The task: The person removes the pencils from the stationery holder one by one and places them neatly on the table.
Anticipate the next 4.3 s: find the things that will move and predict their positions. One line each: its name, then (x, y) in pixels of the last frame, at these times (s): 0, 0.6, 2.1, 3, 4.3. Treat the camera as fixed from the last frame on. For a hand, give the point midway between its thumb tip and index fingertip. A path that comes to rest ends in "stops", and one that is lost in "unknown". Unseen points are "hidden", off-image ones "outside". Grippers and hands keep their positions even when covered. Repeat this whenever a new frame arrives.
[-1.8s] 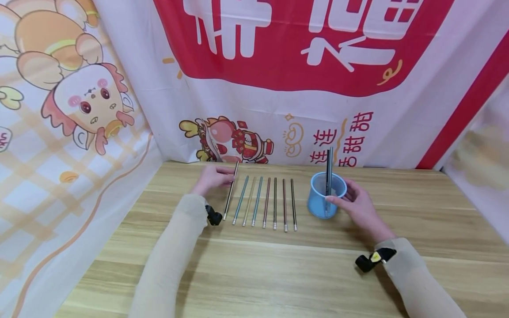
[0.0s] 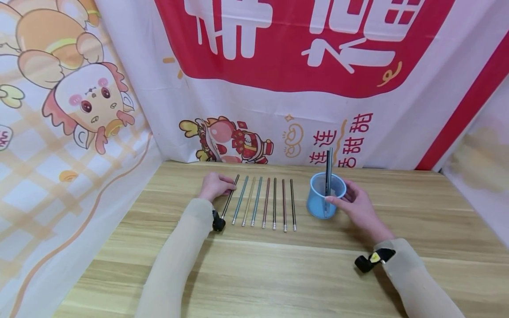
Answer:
black pencil: (328, 180) (328, 180) (328, 180) (327, 179) (291, 149)
left hand: (232, 184) (241, 170) (323, 168) (324, 166) (284, 136)

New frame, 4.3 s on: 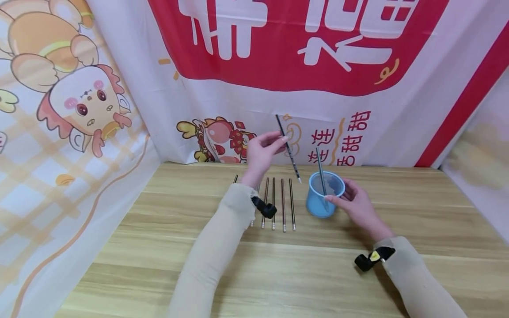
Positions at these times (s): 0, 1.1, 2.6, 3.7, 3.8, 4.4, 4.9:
black pencil: (289, 148) (227, 168) (217, 196) stops
left hand: (281, 136) (222, 154) (219, 185) (220, 185) (220, 184) (246, 161) (284, 157)

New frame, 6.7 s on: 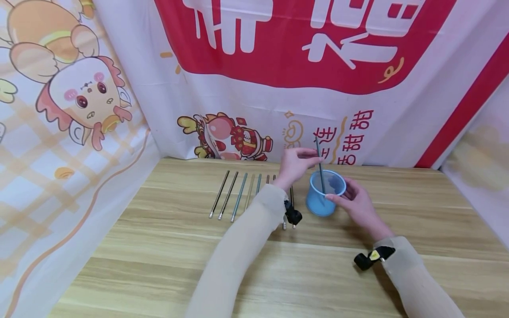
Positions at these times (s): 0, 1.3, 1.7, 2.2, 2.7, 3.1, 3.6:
teal pencil: (321, 170) (237, 162) (213, 180) (211, 191) (214, 192) stops
left hand: (316, 155) (236, 146) (215, 166) (214, 179) (213, 178) (206, 172) (213, 189)

